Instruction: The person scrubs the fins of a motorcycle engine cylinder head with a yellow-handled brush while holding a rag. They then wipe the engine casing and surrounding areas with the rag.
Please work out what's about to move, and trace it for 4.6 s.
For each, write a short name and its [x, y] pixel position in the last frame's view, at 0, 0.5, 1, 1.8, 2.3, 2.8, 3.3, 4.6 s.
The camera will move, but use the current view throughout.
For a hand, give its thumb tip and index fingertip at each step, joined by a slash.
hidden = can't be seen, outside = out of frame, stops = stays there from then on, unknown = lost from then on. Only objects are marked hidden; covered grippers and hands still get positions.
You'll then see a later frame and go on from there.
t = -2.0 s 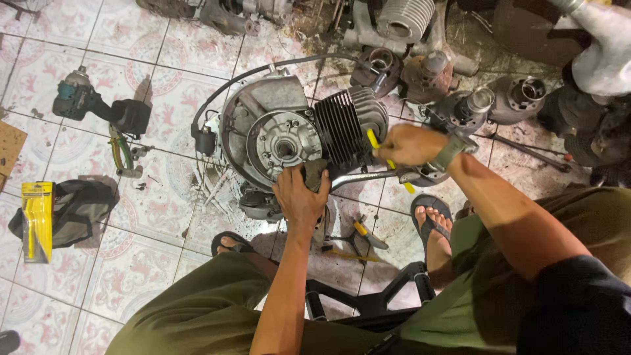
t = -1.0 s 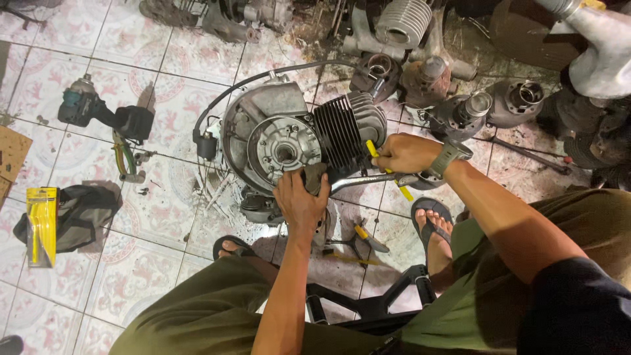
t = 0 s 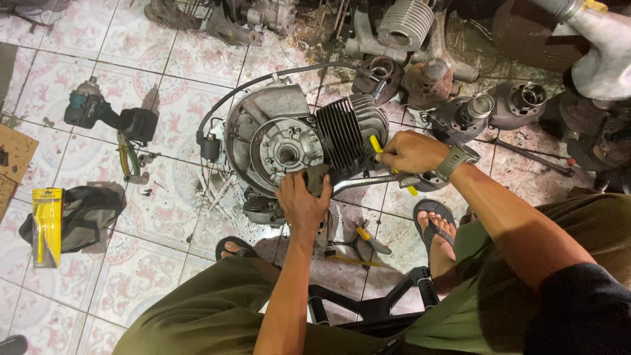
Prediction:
yellow-handled brush: [392, 167] [388, 161] [392, 170] [399, 169] [407, 155] [405, 159] [404, 157] [407, 163]
right hand: [383, 160]/[393, 169] [378, 151]/[386, 162] [382, 164]/[390, 173] [388, 165]/[395, 173] [397, 148]/[398, 151] [395, 153]/[398, 157] [392, 148]/[396, 152] [394, 157]/[403, 162]

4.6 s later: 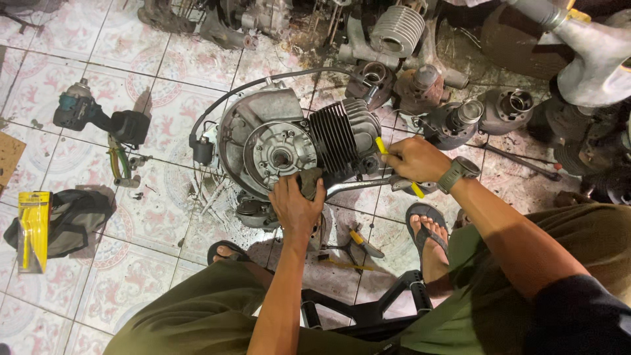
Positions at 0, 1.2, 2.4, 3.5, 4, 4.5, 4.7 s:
yellow-handled brush: [399, 168] [396, 154] [396, 168] [394, 160] [399, 168] [391, 156] [397, 167]
right hand: [386, 161]/[396, 166] [385, 146]/[391, 152] [384, 164]/[396, 172] [381, 152]/[394, 158] [384, 164]/[396, 168] [378, 148]/[392, 155] [382, 158]/[397, 163]

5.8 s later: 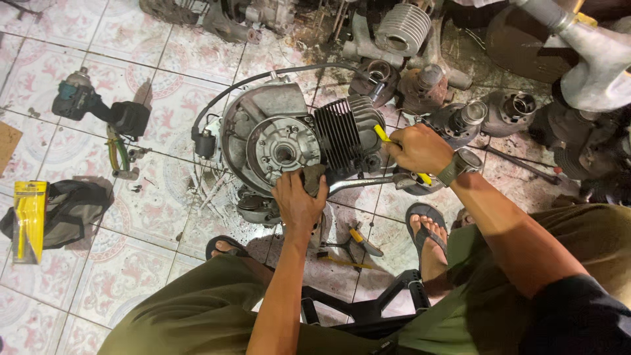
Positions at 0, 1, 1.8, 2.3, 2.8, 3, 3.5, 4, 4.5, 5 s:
yellow-handled brush: [401, 155] [420, 124] [409, 123] [418, 120] [415, 121] [416, 119] [414, 115] [411, 115] [414, 106] [412, 113]
right hand: [389, 148]/[396, 152] [396, 130]/[404, 126] [385, 128]/[392, 127] [391, 127]/[400, 126] [388, 128]/[394, 128] [393, 126]/[399, 125] [389, 122]/[394, 122] [386, 124]/[392, 123] [390, 113]/[396, 112] [390, 125]/[394, 122]

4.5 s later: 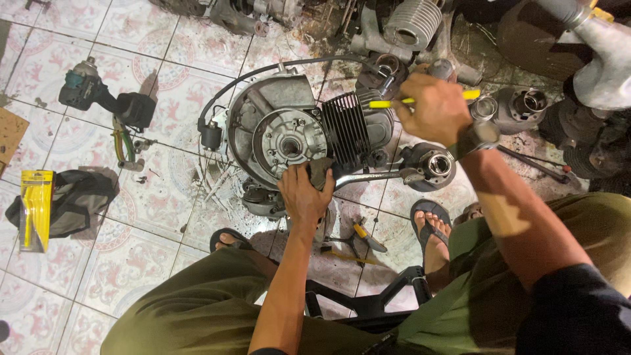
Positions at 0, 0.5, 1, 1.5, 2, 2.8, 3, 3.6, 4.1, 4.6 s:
yellow-handled brush: [424, 100] [421, 107] [415, 112] [429, 114] [420, 113] [422, 108] [424, 108] [417, 108] [426, 123] [428, 128]
right hand: [399, 107]/[405, 106] [398, 119]/[403, 116] [388, 121]/[395, 121] [401, 122]/[409, 119] [390, 120]/[399, 120] [396, 117]/[402, 116] [399, 116]/[405, 115] [392, 115]/[394, 116] [403, 125]/[410, 123] [405, 128]/[411, 127]

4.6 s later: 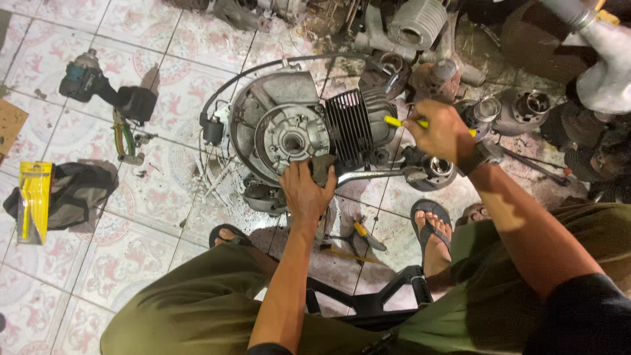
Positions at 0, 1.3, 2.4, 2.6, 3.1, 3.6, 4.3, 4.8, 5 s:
yellow-handled brush: [430, 127] [434, 121] [424, 139] [425, 138] [432, 133] [421, 138] [426, 135] [422, 136] [431, 131]
right hand: [407, 127]/[413, 126] [406, 136]/[414, 134] [395, 147]/[405, 144] [396, 147]/[405, 145] [404, 142]/[413, 138] [395, 148]/[402, 144] [401, 144]/[409, 142] [396, 149]/[402, 146] [402, 141]/[412, 137]

